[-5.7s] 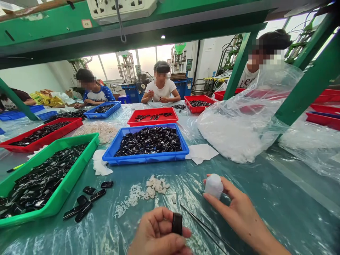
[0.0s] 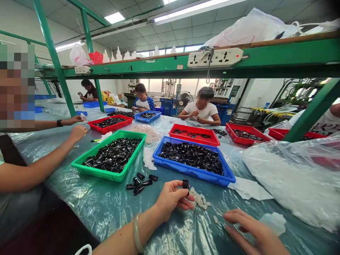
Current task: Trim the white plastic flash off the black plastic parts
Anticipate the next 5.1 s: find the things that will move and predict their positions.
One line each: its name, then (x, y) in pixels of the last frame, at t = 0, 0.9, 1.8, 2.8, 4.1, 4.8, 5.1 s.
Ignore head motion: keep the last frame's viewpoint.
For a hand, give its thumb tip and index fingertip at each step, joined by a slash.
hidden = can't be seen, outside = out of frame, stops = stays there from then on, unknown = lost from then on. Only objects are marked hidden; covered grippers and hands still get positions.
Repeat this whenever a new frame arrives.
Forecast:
black plastic shell: (185, 186) (205, 215) (219, 241) (217, 245) (213, 230) (221, 249) (221, 251)
small white plastic insert: (216, 220) (225, 223) (226, 238) hidden hidden (223, 243) (224, 246)
left hand: (192, 190)/(189, 187) (211, 216)/(210, 218) (226, 254)/outside outside (214, 226)/(219, 242) (222, 254)/outside outside
right hand: (227, 227)/(223, 223) (224, 224)/(218, 221) (230, 242)/(223, 236) (227, 246)/(219, 240) (212, 216)/(213, 225) (224, 237)/(227, 248) (225, 239)/(226, 249)

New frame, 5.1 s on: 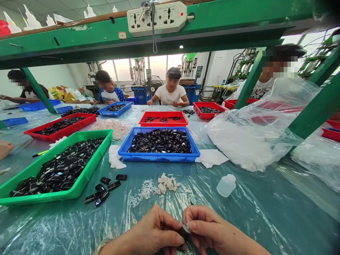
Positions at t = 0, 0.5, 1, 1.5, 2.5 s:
black plastic shell: (184, 233) (184, 233) (183, 231) (184, 231) (185, 242)
left hand: (185, 240)/(191, 248) (184, 241)/(193, 246) (184, 236)/(189, 246) (184, 235)/(193, 238) (183, 249)/(188, 250)
right hand: (185, 222)/(189, 228) (184, 225)/(188, 228) (183, 220)/(186, 223) (184, 222)/(184, 219) (188, 235)/(186, 228)

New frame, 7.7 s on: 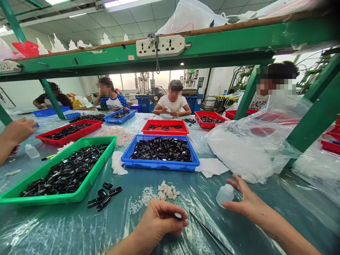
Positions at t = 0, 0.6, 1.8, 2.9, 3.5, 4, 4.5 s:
small translucent squeeze bottle: (225, 196) (204, 211) (204, 216) (216, 191) stops
black plastic shell: (178, 217) (188, 233) (190, 237) (187, 241) (185, 225) (188, 238) (189, 236)
left hand: (186, 223)/(186, 216) (192, 248)/(195, 242) (192, 252)/(198, 253) (197, 254)/(199, 241) (192, 241)/(193, 232) outside/(198, 247) outside/(197, 243)
right hand: (223, 195)/(232, 175) (214, 206)/(197, 194) (211, 209)/(197, 205) (210, 194)/(212, 184) (219, 188)/(229, 171) (172, 201)/(165, 203) (162, 199)/(159, 202)

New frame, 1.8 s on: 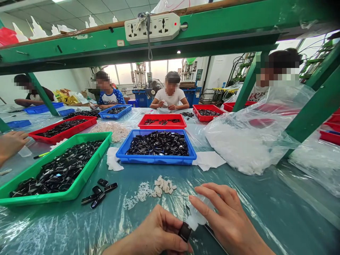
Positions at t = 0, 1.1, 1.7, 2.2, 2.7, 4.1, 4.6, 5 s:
small translucent squeeze bottle: (199, 211) (213, 184) stops
black plastic shell: (185, 231) (182, 236) (180, 220) (183, 232) (184, 230) (183, 231) (182, 225) (182, 229)
small white plastic insert: hidden hidden hidden hidden hidden (183, 210) (183, 217) (182, 221)
left hand: (187, 247)/(193, 246) (192, 249)/(194, 236) (187, 236)/(189, 225) (188, 254)/(193, 241) (186, 252)/(192, 237) (187, 250)/(193, 241) (187, 238)/(188, 240) (187, 244)/(189, 241)
right hand: (207, 204)/(192, 200) (207, 187)/(209, 177) (216, 182)/(226, 164) (168, 196)/(161, 198) (158, 194)/(155, 197) (183, 211)/(185, 214) (184, 217)/(184, 221) (184, 222)/(182, 225)

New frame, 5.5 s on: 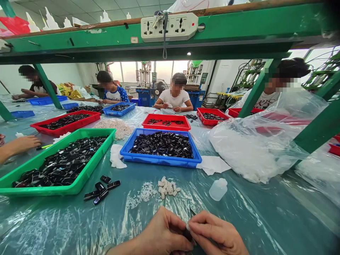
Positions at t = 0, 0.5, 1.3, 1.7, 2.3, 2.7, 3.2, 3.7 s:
black plastic shell: (188, 234) (186, 234) (186, 235) (186, 233) (187, 235) (191, 245) (191, 246) (192, 247)
small white plastic insert: (188, 227) (187, 227) (186, 229) (186, 231) (187, 233) (192, 243) stops
left hand: (192, 247)/(194, 245) (192, 246)/(194, 246) (190, 247)/(192, 249) (190, 246)/(192, 248) (192, 250)/(192, 243) outside/(198, 247) outside/(200, 251) outside/(197, 254)
right hand: (192, 232)/(182, 236) (193, 233)/(185, 236) (190, 232)/(182, 238) (189, 234)/(182, 239) (193, 226)/(187, 215) (176, 206)/(175, 211) (158, 193)/(161, 201) (164, 191)/(162, 195)

